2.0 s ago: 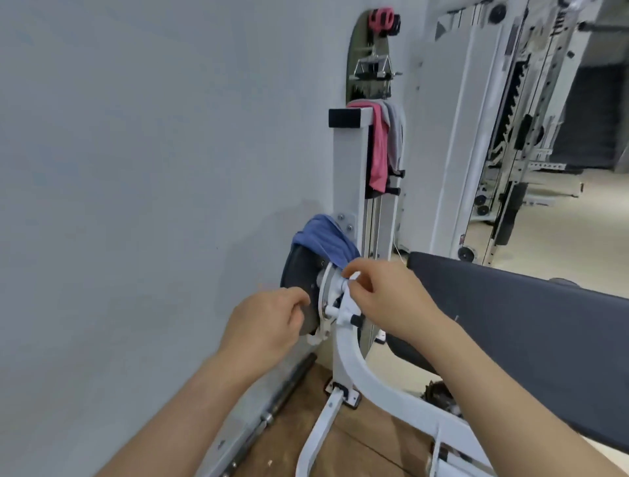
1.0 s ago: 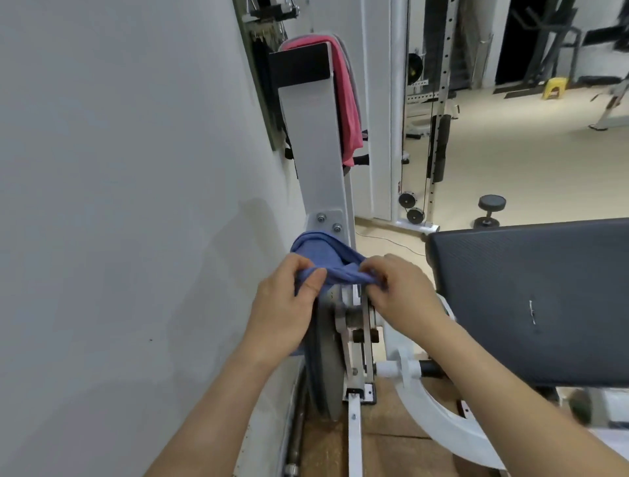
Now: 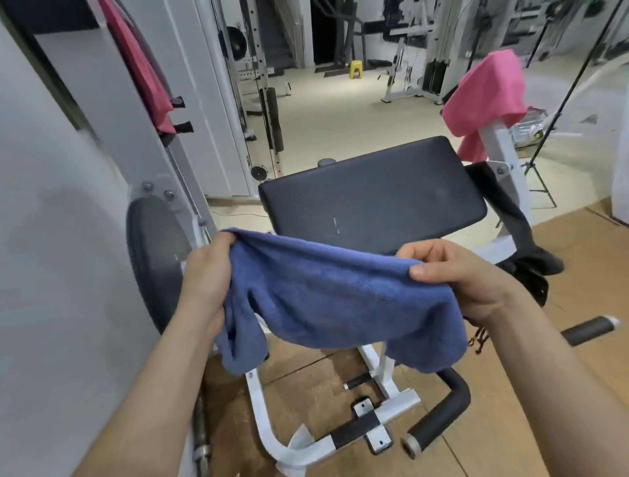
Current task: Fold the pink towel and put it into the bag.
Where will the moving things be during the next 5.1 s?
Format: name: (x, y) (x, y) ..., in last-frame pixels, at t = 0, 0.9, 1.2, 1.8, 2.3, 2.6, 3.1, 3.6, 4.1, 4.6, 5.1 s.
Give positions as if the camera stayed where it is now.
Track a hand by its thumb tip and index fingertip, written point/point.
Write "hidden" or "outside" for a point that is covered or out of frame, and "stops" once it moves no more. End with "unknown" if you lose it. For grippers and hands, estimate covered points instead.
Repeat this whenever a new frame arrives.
blue towel: (339, 295) (488, 245) (439, 215) (412, 196) (409, 205) (411, 202) (410, 184) (414, 195) (396, 187) (369, 209) (358, 209)
left hand: (232, 233)/(242, 248) (403, 207)/(402, 230) (372, 184)/(368, 204) (370, 163)/(371, 154) (433, 136)/(427, 138) (434, 132)/(430, 136) (401, 195)/(401, 195) (349, 270)/(338, 276) (352, 277)/(357, 280) (315, 262)/(314, 262) (300, 269)/(300, 271)
right hand: (404, 280)/(399, 280) (547, 167)/(542, 179) (498, 135)/(494, 151) (451, 141)/(448, 133) (479, 201)/(481, 198) (483, 199)/(486, 203) (452, 219)/(443, 212) (378, 233)/(364, 231) (326, 221)/(324, 223) (287, 172)/(286, 177) (270, 184)/(257, 173)

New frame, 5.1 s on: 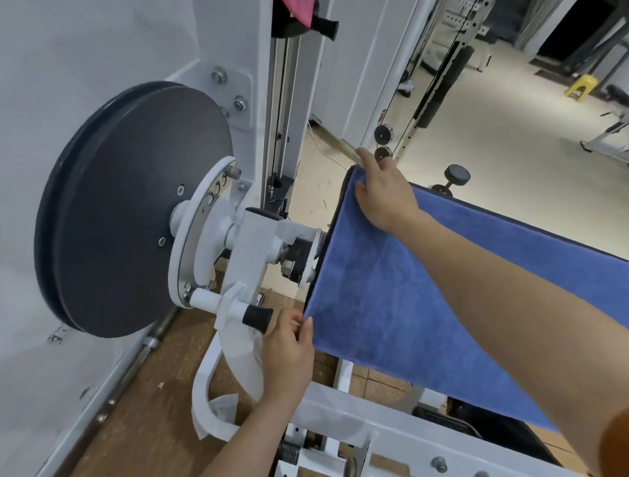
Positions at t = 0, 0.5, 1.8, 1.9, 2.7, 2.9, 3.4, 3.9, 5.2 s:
blue towel: (452, 310) (506, 302) (512, 316) (514, 316) (500, 307) (455, 306) (405, 298) (391, 298) outside
left hand: (309, 316)/(307, 320) (321, 334)/(331, 304) outside outside (531, 387)/(544, 396) (399, 365)/(416, 368) (313, 331)/(322, 343) (315, 331)/(305, 322) (508, 268)/(534, 269)
right hand: (363, 177)/(359, 150) (429, 267)/(415, 249) outside outside (613, 227)/(613, 211) (485, 199)/(469, 191) (390, 161)/(378, 167) (363, 174)/(349, 157) outside

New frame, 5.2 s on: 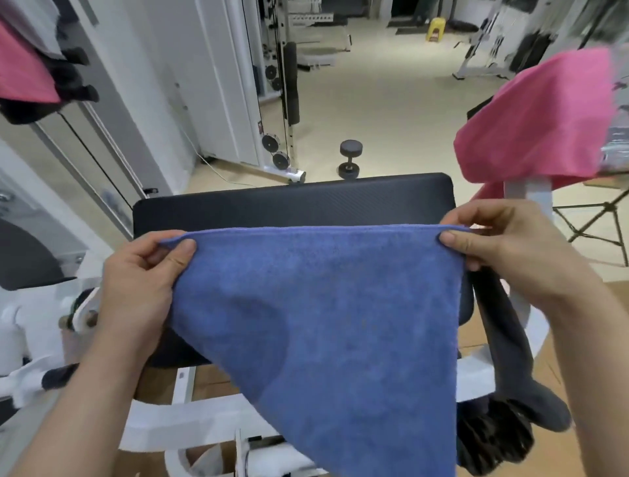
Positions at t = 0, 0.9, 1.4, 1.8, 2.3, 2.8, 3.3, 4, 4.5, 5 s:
blue towel: (329, 334) (309, 252) (309, 291) (310, 296) (311, 300) (313, 302) (315, 265) (303, 261) (307, 275) (298, 274)
left hand: (190, 242)/(192, 236) (224, 173)/(227, 182) (234, 316)/(223, 308) (229, 324)/(229, 332) (238, 326)/(230, 329) (242, 339)/(231, 344) (358, 382)/(357, 352) (298, 332)/(294, 327) (293, 370)/(296, 345) (272, 289)/(275, 295)
right hand: (437, 239)/(440, 236) (376, 164)/(378, 175) (388, 305)/(392, 299) (390, 313)/(398, 324) (384, 321)/(392, 314) (390, 311)/(392, 320) (336, 182)/(323, 179) (353, 316)/(363, 326) (351, 346)/(354, 338) (334, 278)/(337, 281)

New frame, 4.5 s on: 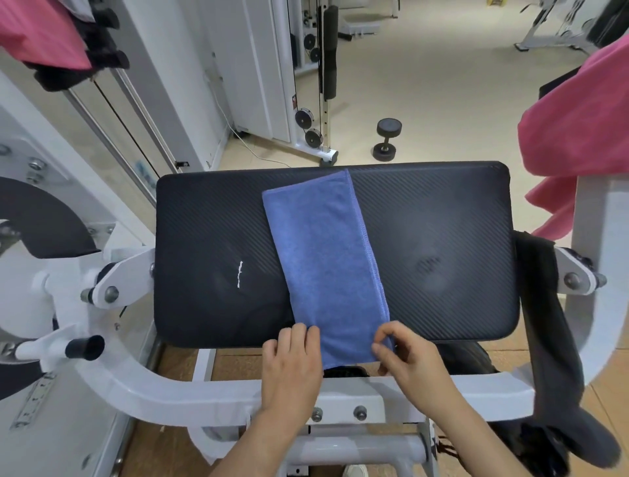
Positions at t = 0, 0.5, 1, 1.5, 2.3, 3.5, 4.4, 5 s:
blue towel: (329, 268) (319, 269) (317, 260) (315, 261) (345, 273) (375, 285) (368, 315) outside
left hand: (307, 366)/(313, 340) (290, 282)/(293, 288) (267, 229)/(272, 251) (279, 227)/(280, 216) (343, 245)/(331, 249) (382, 301)/(363, 257) (350, 323)/(350, 318) outside/(336, 454)
right hand: (372, 350)/(375, 344) (359, 277)/(361, 280) (335, 214)/(337, 213) (334, 218)/(339, 212) (358, 259)/(358, 233) (359, 334)/(359, 305) (374, 339)/(392, 305) outside/(330, 440)

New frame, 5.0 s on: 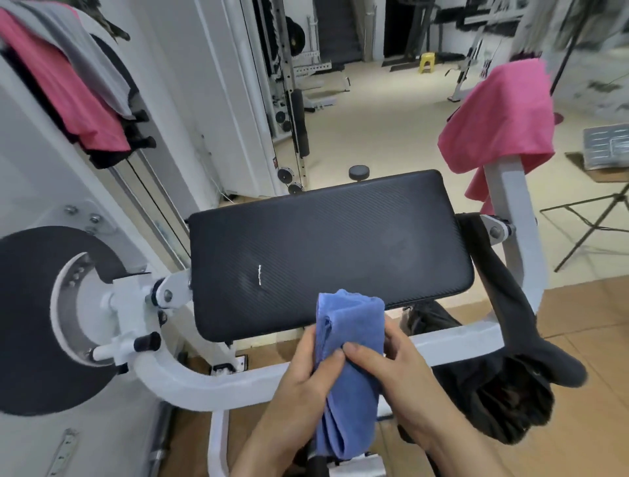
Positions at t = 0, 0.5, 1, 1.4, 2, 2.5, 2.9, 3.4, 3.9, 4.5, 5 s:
blue towel: (349, 369) outside outside outside (601, 374) outside outside outside outside (607, 318) (609, 339)
black drawstring bag: (501, 391) (501, 391) (501, 391) (501, 391) (510, 376) outside outside outside outside outside outside
left hand: (345, 346)/(348, 319) (411, 453)/(385, 361) outside/(621, 375) (606, 463)/(600, 428) (486, 391)/(477, 393) (588, 362)/(616, 375) outside outside outside outside outside
right hand: (343, 350)/(343, 315) outside/(379, 438) outside outside (607, 392)/(599, 350) outside outside outside outside (620, 317)/(606, 302) (611, 373)/(584, 366)

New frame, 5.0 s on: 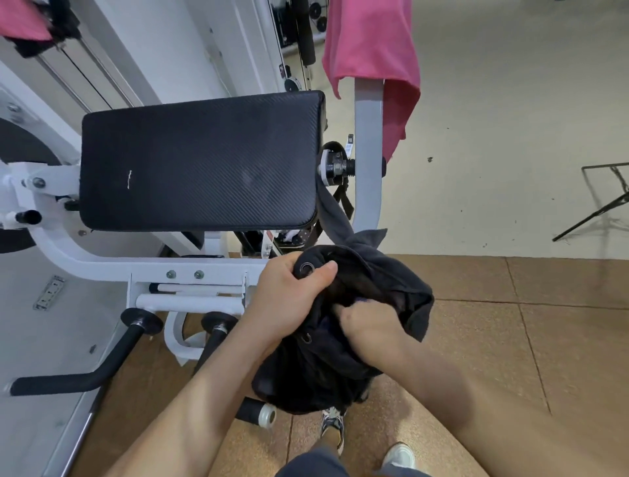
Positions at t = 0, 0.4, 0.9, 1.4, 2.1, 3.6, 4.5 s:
blue towel: (344, 288) (332, 302) hidden hidden (308, 341) hidden hidden
black drawstring bag: (334, 329) (365, 324) (333, 320) (328, 330) (309, 335) (349, 282) (349, 282)
pink towel: (374, 47) (374, 47) (374, 47) (374, 47) (374, 47) (393, 6) (416, 31)
left hand: (332, 264)/(323, 285) (318, 255)/(323, 260) (305, 256)/(308, 265) (254, 304)/(244, 321) (245, 314)/(241, 312) (388, 73)/(383, 47) outside
right hand: (348, 318)/(337, 308) (323, 322)/(331, 312) (379, 316)/(410, 299) (401, 355)/(395, 348) (359, 354)/(347, 349) (415, 62)/(408, 64) (417, 50)/(425, 4)

